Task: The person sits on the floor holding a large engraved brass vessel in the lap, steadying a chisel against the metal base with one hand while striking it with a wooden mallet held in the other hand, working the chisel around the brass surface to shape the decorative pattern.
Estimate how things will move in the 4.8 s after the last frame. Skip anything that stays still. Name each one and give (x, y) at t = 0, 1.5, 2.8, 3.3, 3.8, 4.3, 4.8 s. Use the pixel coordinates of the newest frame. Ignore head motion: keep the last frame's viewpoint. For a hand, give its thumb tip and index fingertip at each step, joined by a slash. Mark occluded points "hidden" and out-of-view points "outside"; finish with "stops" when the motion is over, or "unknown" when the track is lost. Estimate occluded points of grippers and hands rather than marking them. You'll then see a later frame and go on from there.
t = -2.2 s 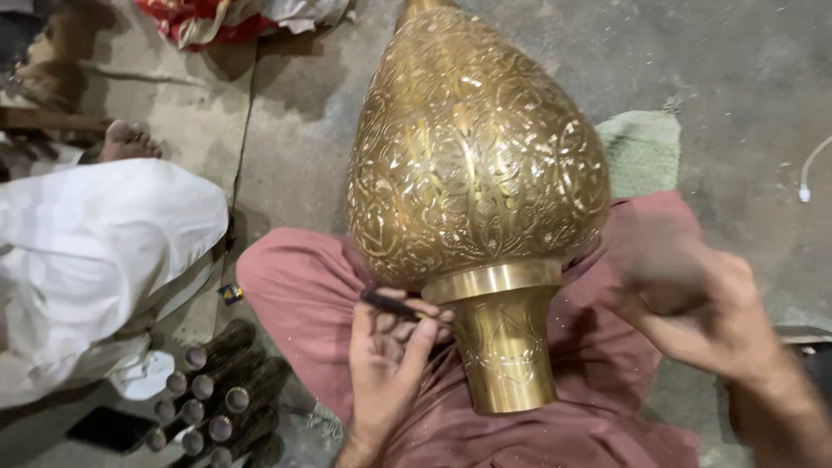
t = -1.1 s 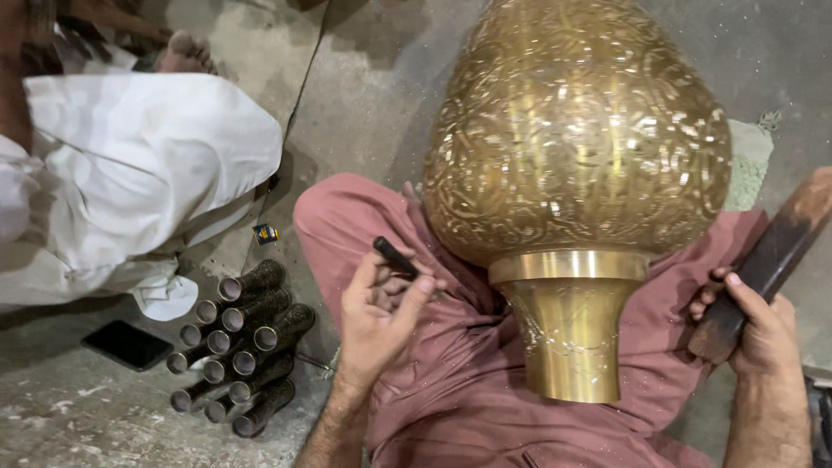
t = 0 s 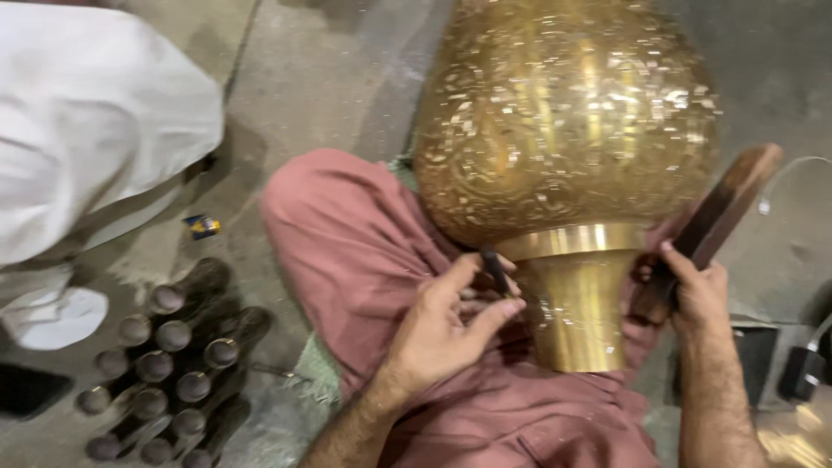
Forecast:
small dark metal chisel: (497, 274) (573, 293) (587, 280) (627, 260) (644, 260) (668, 273) (683, 306)
flat wooden mallet: (709, 231) (650, 211) (708, 215) (667, 204) (687, 235) (686, 279) (770, 340)
left hand: (512, 306)/(511, 271) (588, 309)/(577, 278) (593, 298)/(581, 280) (625, 295)/(628, 245) (637, 295)/(639, 253) (655, 297)/(678, 258) (616, 310)/(696, 292)
right hand: (661, 227)/(660, 233) (730, 233)/(716, 179) (728, 231)/(713, 191) (696, 252)/(712, 206) (723, 263)/(723, 219) (729, 307)/(738, 264) (707, 336)/(726, 323)

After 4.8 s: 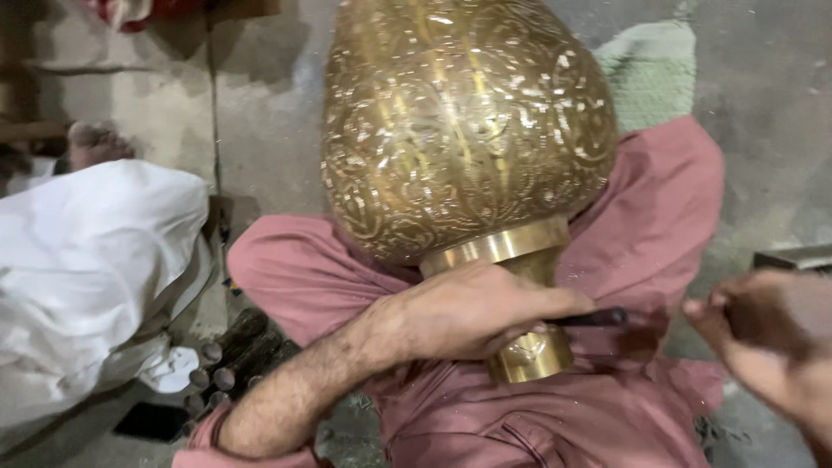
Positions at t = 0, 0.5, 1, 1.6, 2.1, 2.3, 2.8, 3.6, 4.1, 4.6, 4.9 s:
small dark metal chisel: (585, 319) (592, 376) (590, 334) (598, 346) (571, 311) (553, 299) (504, 283) (474, 298) (490, 282) (584, 269) (581, 282)
flat wooden mallet: (774, 319) (696, 371) (620, 315) (754, 369) (689, 289) (654, 259) (614, 203) (505, 228) (554, 183) (623, 231) (663, 259)
left hand: (520, 331)/(591, 303) (541, 347)/(594, 360) (524, 326)/(617, 316) (535, 322)/(612, 326) (520, 319)/(576, 294) (525, 318)/(562, 276) (503, 312)/(494, 273) (493, 319)/(470, 296) (516, 310)/(498, 276) (556, 307)/(578, 255) (560, 309)/(588, 269)
right hand: (698, 321)/(712, 305) (694, 359)/(726, 331) (622, 355)/(639, 318) (683, 340)/(729, 324) (706, 295)/(711, 267) (705, 283)/(694, 236) (672, 211)/(636, 176) (557, 247)/(553, 191) (620, 212)/(595, 146) (646, 268)/(641, 236) (673, 273)/(682, 248)

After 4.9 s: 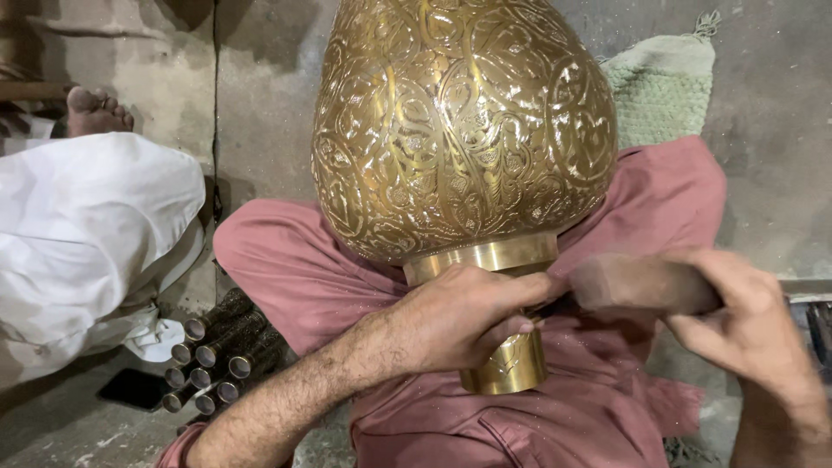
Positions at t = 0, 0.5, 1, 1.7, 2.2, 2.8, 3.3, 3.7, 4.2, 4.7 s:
small dark metal chisel: (554, 306) (538, 301) (525, 298) (467, 282) (501, 288) (474, 305) (457, 331) (465, 329) (475, 328) (480, 315)
flat wooden mallet: (646, 285) (641, 260) (650, 230) (673, 184) (603, 204) (520, 218) (542, 225) (475, 304) (505, 265) (494, 250)
left hand: (530, 330)/(562, 293) (515, 330)/(538, 283) (508, 333)/(517, 288) (487, 322)/(465, 267) (506, 329)/(498, 278) (496, 336)/(471, 315) (488, 334)/(458, 315) (482, 349)/(468, 319) (490, 335)/(468, 314) (502, 330)/(487, 306)
right hand: (655, 299)/(667, 275) (673, 294)/(665, 249) (686, 269)/(666, 227) (657, 258)/(659, 171) (656, 246)/(643, 192) (617, 246)/(593, 213) (603, 210)/(601, 175) (578, 280)/(575, 233) (575, 272)/(555, 208) (609, 251)/(603, 223)

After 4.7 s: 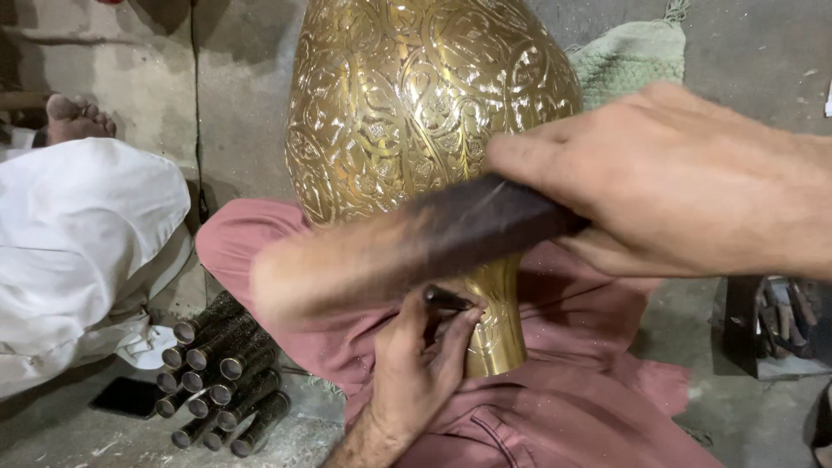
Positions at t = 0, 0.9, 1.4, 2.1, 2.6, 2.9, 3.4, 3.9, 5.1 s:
small dark metal chisel: (450, 300) (518, 265) (541, 284) (560, 355) (547, 292) (563, 313) (553, 296) (529, 277) (517, 270)
flat wooden mallet: (455, 234) (678, 153) (608, 257) (704, 412) (577, 262) (706, 292) (704, 283) (701, 218) (608, 227)
left hand: (471, 314)/(455, 291) (503, 302)/(514, 260) (521, 311)/(547, 270) (493, 345)/(575, 346) (493, 310)/(555, 279) (491, 321)/(562, 300) (493, 316)/(544, 293) (501, 306)/(528, 264) (495, 307)/(509, 264)
right hand: (563, 230)/(557, 202) (632, 247)/(635, 222) (615, 282)/(625, 263) (619, 347)/(656, 343) (566, 308)/(581, 275) (614, 304)/(629, 294) (624, 296)/(646, 279) (625, 274)/(636, 251) (616, 260)/(617, 227)

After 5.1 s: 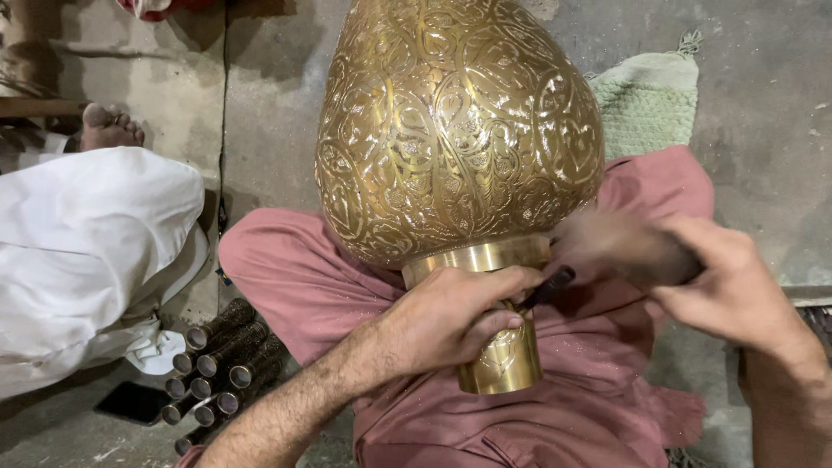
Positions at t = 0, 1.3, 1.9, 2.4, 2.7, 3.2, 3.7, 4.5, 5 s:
small dark metal chisel: (545, 289) (470, 292) (483, 296) (488, 277) (483, 292) (500, 289) (519, 275) (565, 280) (585, 319)
flat wooden mallet: (630, 250) (588, 201) (572, 216) (554, 194) (578, 215) (561, 220) (579, 215) (654, 252) (656, 335)
left hand: (521, 325)/(536, 282) (492, 309)/(476, 280) (497, 312)/(482, 288) (502, 309)/(482, 285) (498, 311)/(472, 290) (510, 312)/(492, 276) (526, 315)/(515, 279) (535, 313)/(567, 273) (526, 324)/(586, 307)
right hand: (639, 283)/(641, 250) (649, 219)/(643, 175) (629, 213)/(606, 178) (622, 217)/(598, 188) (624, 211)/(603, 201) (611, 222)/(601, 203) (627, 239)/(610, 202) (628, 275)/(637, 252) (635, 345)/(656, 322)

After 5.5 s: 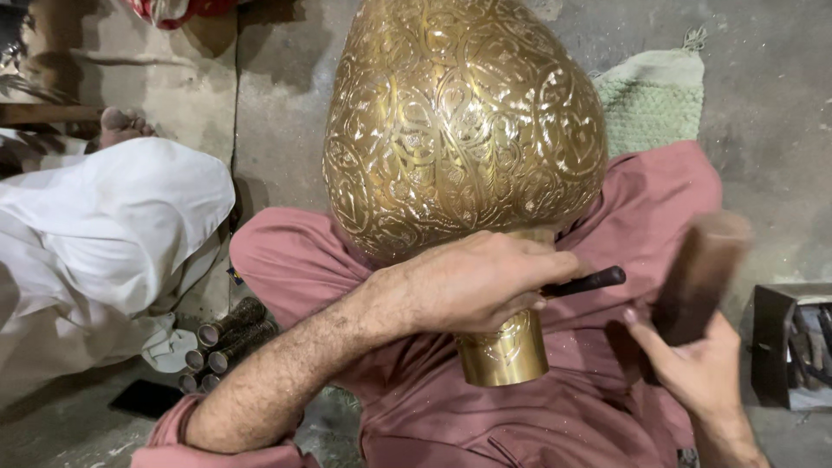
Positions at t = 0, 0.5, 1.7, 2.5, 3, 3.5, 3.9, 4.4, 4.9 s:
small dark metal chisel: (584, 282) (585, 312) (570, 280) (524, 270) (511, 261) (499, 268) (460, 259) (505, 269) (492, 276)
flat wooden mallet: (695, 283) (603, 283) (745, 269) (621, 212) (602, 199) (597, 209) (699, 125) (742, 212) (625, 235)
left hand: (541, 307)/(580, 274) (529, 309)/(594, 297) (522, 302)/(565, 271) (510, 296)/(516, 256) (505, 298)/(500, 255) (498, 298)/(488, 252) (473, 294)/(464, 244) (478, 299)/(501, 254) (467, 298)/(494, 254)
right hand: (633, 319)/(649, 308) (612, 326)/(622, 293) (657, 293)/(672, 273) (660, 233)/(653, 219) (666, 226)/(628, 188) (664, 223)/(623, 176) (668, 214)/(689, 169) (662, 241)/(675, 204) (659, 247)/(668, 218)

